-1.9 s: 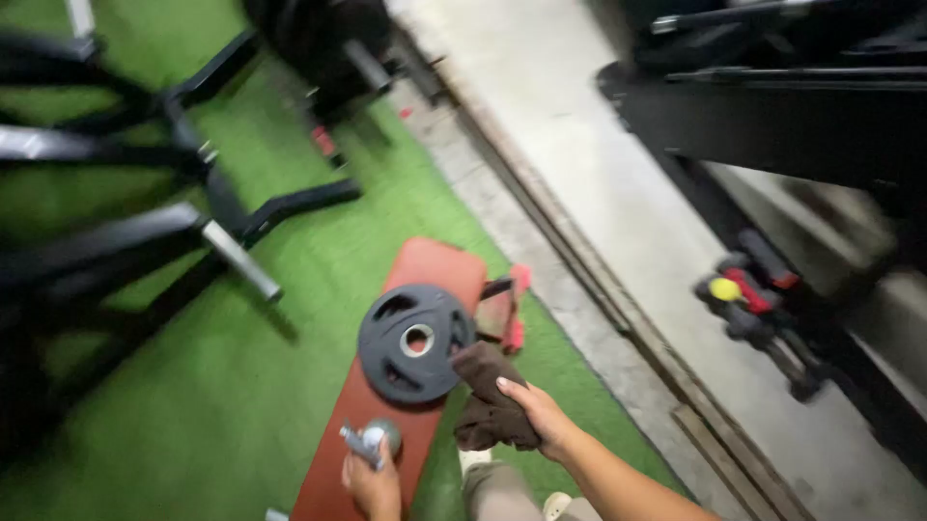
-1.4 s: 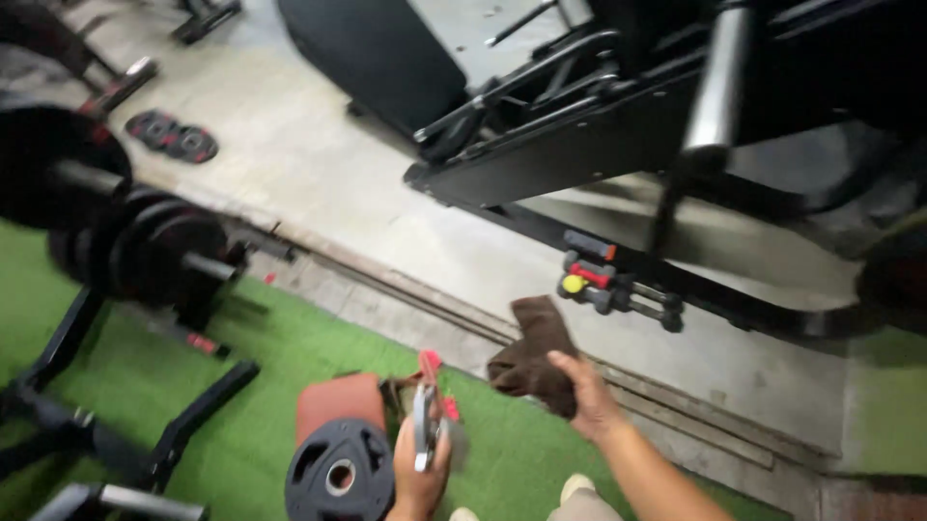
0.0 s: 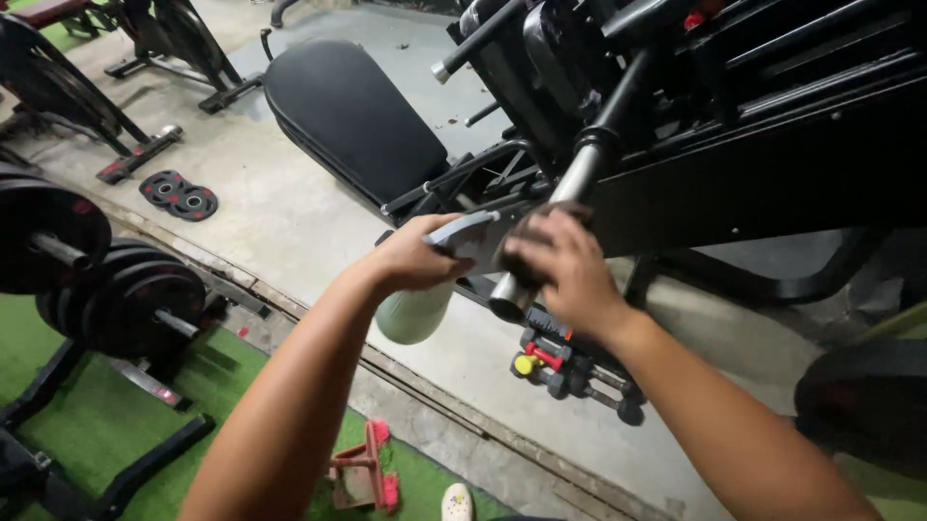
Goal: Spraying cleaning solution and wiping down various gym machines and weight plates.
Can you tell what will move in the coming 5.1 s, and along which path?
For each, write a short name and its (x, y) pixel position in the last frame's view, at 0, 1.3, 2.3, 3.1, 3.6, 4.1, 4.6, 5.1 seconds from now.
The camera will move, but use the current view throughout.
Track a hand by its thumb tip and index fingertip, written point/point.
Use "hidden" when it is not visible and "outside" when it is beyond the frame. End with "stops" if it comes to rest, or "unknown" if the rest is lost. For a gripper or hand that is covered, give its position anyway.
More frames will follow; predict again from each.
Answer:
translucent spray bottle with grey trigger: (420, 294) (475, 225) (582, 313) (598, 317) (591, 315) (586, 284) (529, 365) (527, 389)
brown cleaning cloth: (542, 243) (566, 195) (588, 201) (607, 181) (604, 186) (580, 182) (544, 250) (517, 244)
left hand: (471, 268)/(483, 234) (508, 206)/(503, 199) (602, 265)/(592, 228) (615, 279)/(600, 237) (599, 275)/(578, 240) (599, 241)/(575, 188) (536, 309)/(525, 280) (517, 338)/(496, 303)
right hand: (551, 276)/(513, 244) (584, 219)/(570, 166) (588, 223)/(584, 187) (600, 201)/(589, 169) (603, 211)/(584, 182) (590, 208)/(565, 176) (550, 287)/(517, 264) (517, 277)/(486, 261)

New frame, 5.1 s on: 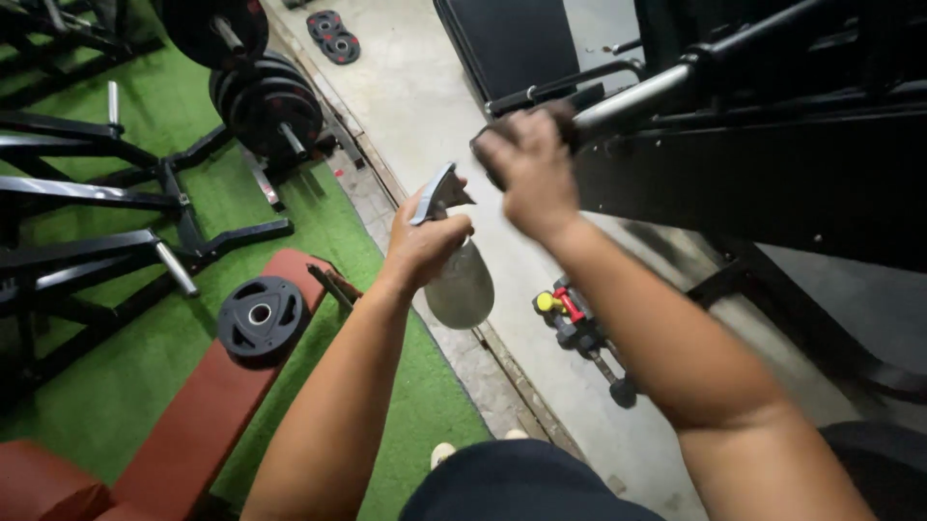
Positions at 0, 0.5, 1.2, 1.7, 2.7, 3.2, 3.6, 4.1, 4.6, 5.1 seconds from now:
translucent spray bottle with grey trigger: (455, 271) (458, 303) (501, 301) (510, 310) (353, 270) (355, 185) (435, 124) (465, 119) (464, 119) (403, 118)
brown cleaning cloth: (521, 142) (597, 165) (622, 126) (559, 157) (502, 133) (478, 183) (491, 141) (595, 102) (580, 134) (500, 128)
left hand: (466, 220)/(466, 183) (471, 255)/(470, 222) (518, 244)/(511, 210) (532, 253)/(529, 223) (391, 208)/(391, 196) (407, 158)/(416, 148) (480, 106)/(503, 90) (506, 93)/(524, 72) (505, 99)/(528, 80) (452, 88)/(469, 70)
right hand: (509, 176)/(483, 144) (616, 197)/(595, 161) (607, 131)/(577, 136) (557, 177)/(552, 138) (519, 161)/(496, 125) (502, 172)/(479, 161) (490, 161)/(513, 116) (581, 102)/(663, 79) (594, 100)/(555, 120) (493, 131)/(518, 123)

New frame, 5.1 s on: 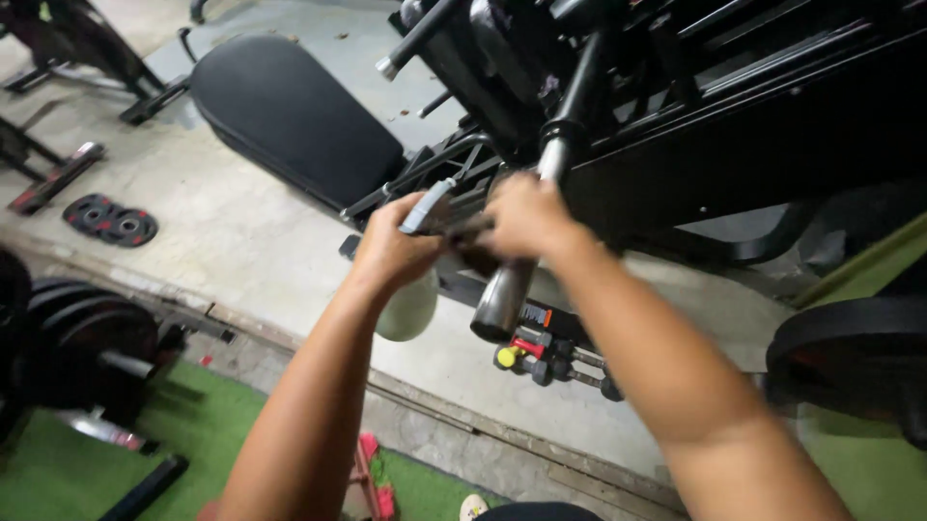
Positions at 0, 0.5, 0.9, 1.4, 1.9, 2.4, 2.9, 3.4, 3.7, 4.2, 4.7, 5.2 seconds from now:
translucent spray bottle with grey trigger: (408, 289) (420, 357) (596, 329) (849, 290) (877, 261) (904, 246) outside outside outside outside outside outside
brown cleaning cloth: (481, 239) (472, 315) (697, 289) outside outside outside outside outside outside outside outside outside
left hand: (446, 236)/(449, 210) (461, 283)/(462, 247) (652, 279)/(656, 248) outside outside outside outside outside outside outside outside outside
right hand: (481, 245)/(492, 225) (498, 342)/(469, 341) (711, 288)/(693, 268) outside outside outside outside outside outside outside outside outside

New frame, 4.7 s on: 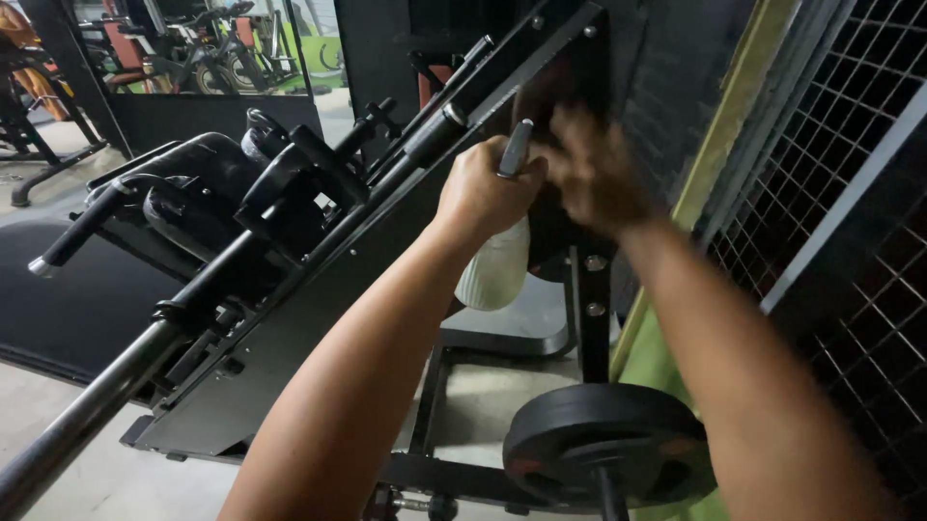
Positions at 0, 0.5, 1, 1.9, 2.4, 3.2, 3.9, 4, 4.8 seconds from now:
translucent spray bottle with grey trigger: (495, 250) (489, 255) (489, 233) (470, 290) (465, 277) (456, 353) (396, 370) (389, 361) (378, 343)
brown cleaning cloth: (562, 123) (543, 175) (507, 85) (557, 168) (471, 179) (533, 247) (448, 193) (499, 144) (419, 190)
left hand: (538, 171)/(522, 168) (525, 161)/(509, 167) (495, 158)/(467, 129) (469, 223)/(454, 216) (464, 216)/(459, 196) (483, 309)/(486, 296) (402, 329)/(400, 306) (396, 314)/(393, 290) (390, 288)/(389, 268)
right hand: (559, 170)/(535, 146) (564, 249)/(527, 217) (523, 165)/(498, 131) (593, 218)/(559, 203) (485, 228)/(467, 210) (536, 273)/(520, 251) (437, 228)/(433, 197) (478, 160)/(476, 134) (424, 240)/(411, 214)

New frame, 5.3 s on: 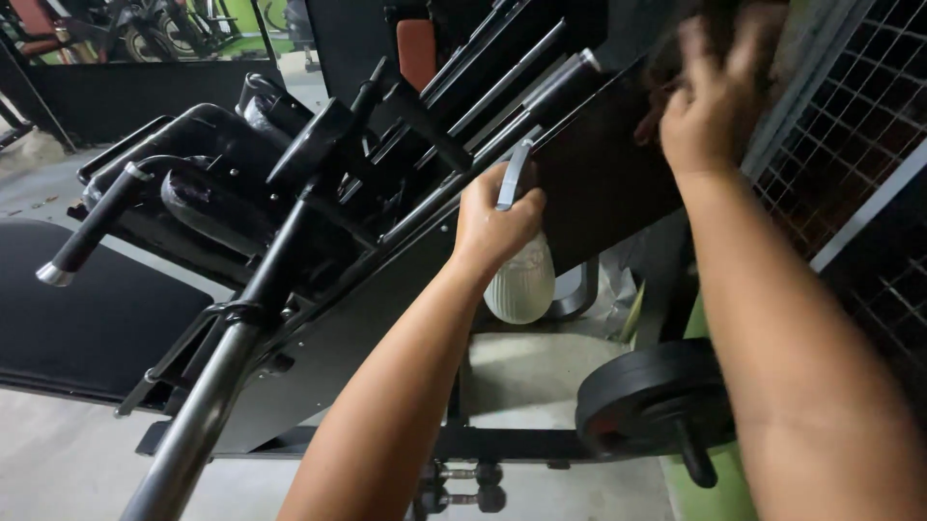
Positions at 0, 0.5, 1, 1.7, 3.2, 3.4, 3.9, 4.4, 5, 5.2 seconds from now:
translucent spray bottle with grey trigger: (519, 266) (585, 230) (501, 323) (473, 366) (655, 441) (689, 441) (702, 450) (697, 473) (677, 505) (695, 489)
brown cleaning cloth: (705, 61) (697, 73) (690, 85) (505, 208) (678, 347) (757, 352) (718, 361) (744, 359) (781, 373) (776, 384)
left hand: (537, 191)/(533, 186) (611, 147)/(605, 144) (504, 267)/(495, 243) (471, 322)/(453, 296) (674, 428)/(667, 384) (704, 432)/(697, 385) (711, 435)/(700, 387) (702, 438)/(691, 393) (691, 450)/(683, 441) (709, 426)/(689, 422)

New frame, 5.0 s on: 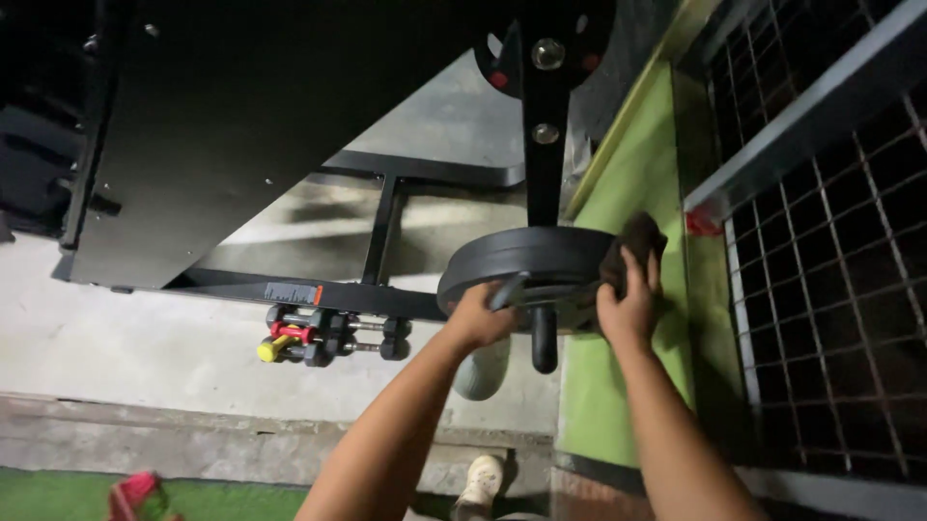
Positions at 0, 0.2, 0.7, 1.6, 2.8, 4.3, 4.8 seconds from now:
translucent spray bottle with grey trigger: (485, 356) (510, 346) (436, 362) (405, 371) (505, 359) (477, 319) (529, 330)
brown cleaning cloth: (634, 258) (622, 266) (459, 262) (417, 268) (553, 290) (567, 242) (648, 294)
left hand: (515, 312)/(516, 304) (543, 294)/(531, 289) (454, 311)/(445, 290) (415, 324)/(404, 302) (520, 339)/(512, 310) (493, 307)/(509, 264) (545, 322)/(564, 280)
right hand: (610, 283)/(626, 249) (595, 293)/(611, 256) (479, 294)/(465, 278) (416, 297)/(411, 275) (553, 313)/(548, 305) (552, 277)/(542, 244) (636, 303)/(651, 271)

